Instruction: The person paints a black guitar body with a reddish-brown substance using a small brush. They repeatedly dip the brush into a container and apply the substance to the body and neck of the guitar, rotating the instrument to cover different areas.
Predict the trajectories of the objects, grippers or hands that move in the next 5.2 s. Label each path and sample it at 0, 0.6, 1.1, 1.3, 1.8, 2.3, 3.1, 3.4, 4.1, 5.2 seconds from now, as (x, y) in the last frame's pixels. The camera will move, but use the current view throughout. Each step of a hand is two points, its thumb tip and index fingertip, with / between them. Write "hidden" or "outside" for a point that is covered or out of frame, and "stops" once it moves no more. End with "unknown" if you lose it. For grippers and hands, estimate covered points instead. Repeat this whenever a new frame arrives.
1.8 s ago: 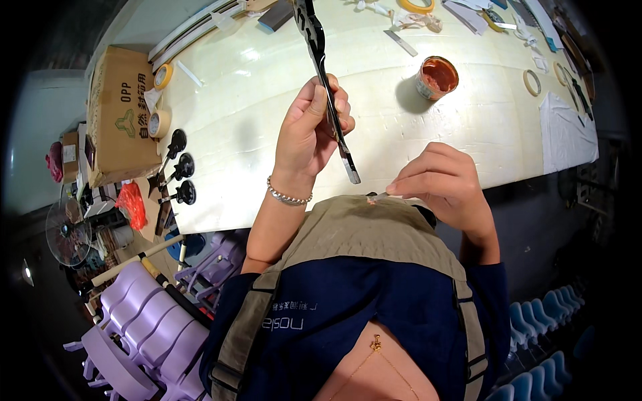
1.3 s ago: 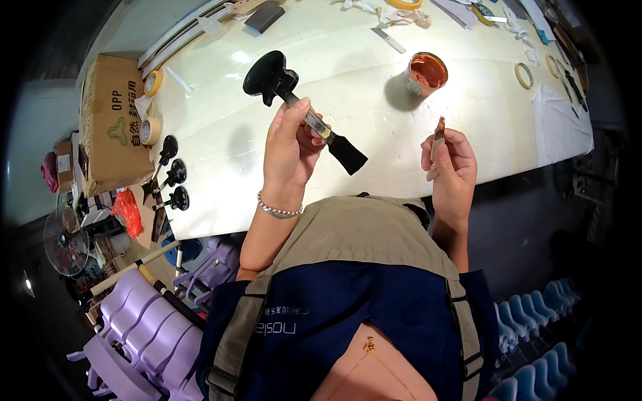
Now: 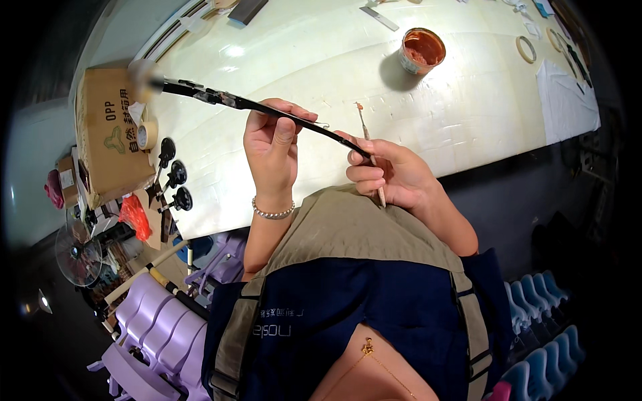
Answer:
black miniature guitar: (246, 103) (237, 106) (234, 107) (245, 98) (251, 93) (261, 87) (258, 76) stops
small flat applicator tool: (370, 150) (364, 160) (384, 143) (377, 150) (369, 161) (357, 180) (361, 162) (354, 169) (358, 186) (351, 159)
left hand: (287, 121)/(285, 107) (283, 126)/(277, 115) (279, 134)/(280, 120) (266, 120)/(275, 112) (269, 113)/(280, 109) (274, 109)/(287, 106) (276, 99)/(287, 95) (278, 100)/(290, 96) (274, 95)/(286, 91) (273, 96)/(284, 91)
right hand: (364, 143)/(340, 136) (364, 135)/(338, 149) (383, 145)/(367, 134) (375, 156)/(357, 142) (366, 169)/(349, 159) (368, 182)/(351, 175) (387, 163)/(364, 157) (383, 170)/(356, 165) (386, 176)/(365, 176) (372, 159)/(354, 156)

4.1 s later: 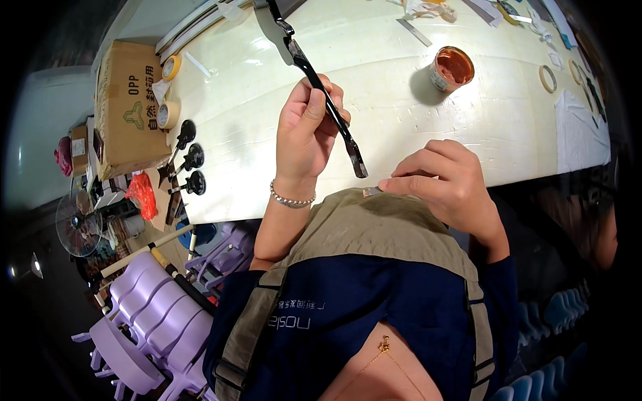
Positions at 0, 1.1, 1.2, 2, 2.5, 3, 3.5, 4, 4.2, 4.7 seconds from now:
small flat applicator tool: (386, 188) (385, 161) (386, 167) (404, 161) (384, 160) (383, 159) (387, 171) (398, 170) (396, 156) (381, 184)
left hand: (320, 90)/(330, 88) (319, 90)/(329, 88) (318, 91)/(328, 88) (322, 96)/(333, 91) (326, 98)/(337, 94) (327, 95)/(339, 91) (330, 94)/(341, 90) (326, 96)/(338, 92) (328, 96)/(340, 92) (332, 97)/(341, 94)
right hand: (413, 182)/(395, 179) (403, 165)/(390, 158) (406, 168)/(390, 163) (418, 169)/(403, 156) (403, 163)/(389, 155) (406, 164)/(389, 154) (408, 167)/(393, 159) (405, 169)/(392, 160) (407, 162)/(395, 150) (407, 178)/(390, 172)

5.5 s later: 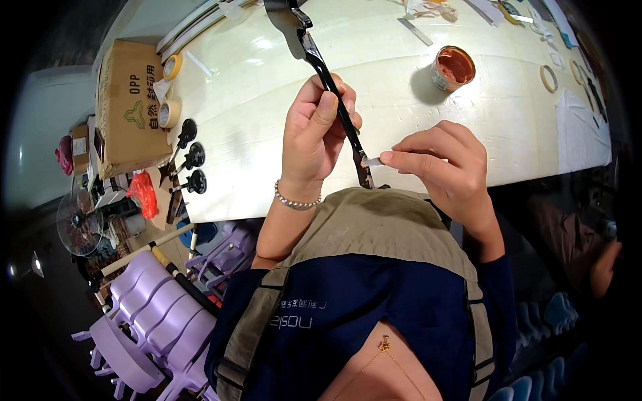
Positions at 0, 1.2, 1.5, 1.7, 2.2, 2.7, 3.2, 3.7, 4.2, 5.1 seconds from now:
black miniature guitar: (317, 63) (304, 61) (275, 70) (271, 71) (263, 83) (196, 153) (188, 195) (200, 218) (213, 217) (208, 208)
small flat applicator tool: (385, 160) (423, 173) (451, 148) (450, 148) (449, 145) (428, 159) (339, 170) (302, 163) (309, 164) (329, 167)
left hand: (329, 92)/(341, 88) (316, 88)/(328, 80) (318, 93)/(313, 92) (318, 96)/(311, 91) (308, 109)/(299, 106) (220, 174)/(220, 164) (199, 212)/(199, 204) (208, 222)/(212, 220) (205, 232)/(201, 232) (188, 209)/(187, 207)
right hand: (409, 163)/(394, 156) (429, 160)/(423, 157) (461, 140)/(453, 138) (458, 138)/(451, 137) (451, 136)/(449, 135) (434, 149)/(428, 142) (340, 157)/(336, 156) (299, 145)/(297, 148) (309, 148)/(304, 149) (331, 154)/(328, 152)

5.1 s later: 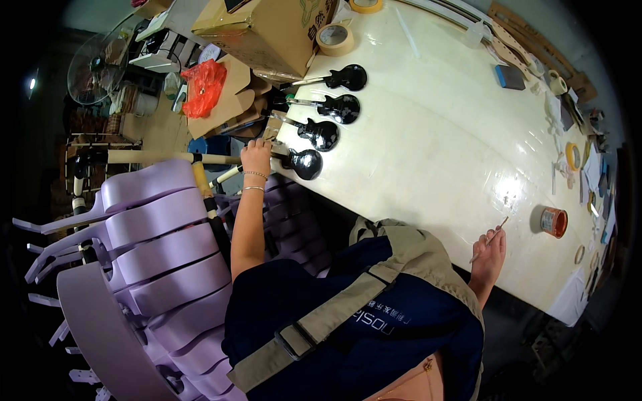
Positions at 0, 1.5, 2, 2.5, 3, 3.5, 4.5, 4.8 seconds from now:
black miniature guitar: (287, 160) hidden (367, 189) stops
black miniature guitar: (336, 78) (460, 185) (471, 212) (473, 208) (499, 212) (513, 240) stops
small flat applicator tool: (490, 239) (514, 223) (523, 230) (523, 250) (538, 259) (532, 257) (534, 267) (535, 263)
left hand: (267, 147)/(268, 143) (434, 172)/(434, 156) (491, 222)/(493, 204) (491, 213)/(490, 191) (528, 184)/(529, 195) (549, 213)/(546, 226) (552, 222)/(546, 230) (556, 222)/(548, 232)
right hand: (499, 233)/(496, 228) (497, 227)/(518, 198) (502, 235)/(524, 213) (504, 245)/(531, 230) (541, 260)/(541, 246) (524, 258)/(538, 252) (536, 272)/(542, 264) (537, 272)/(543, 263)

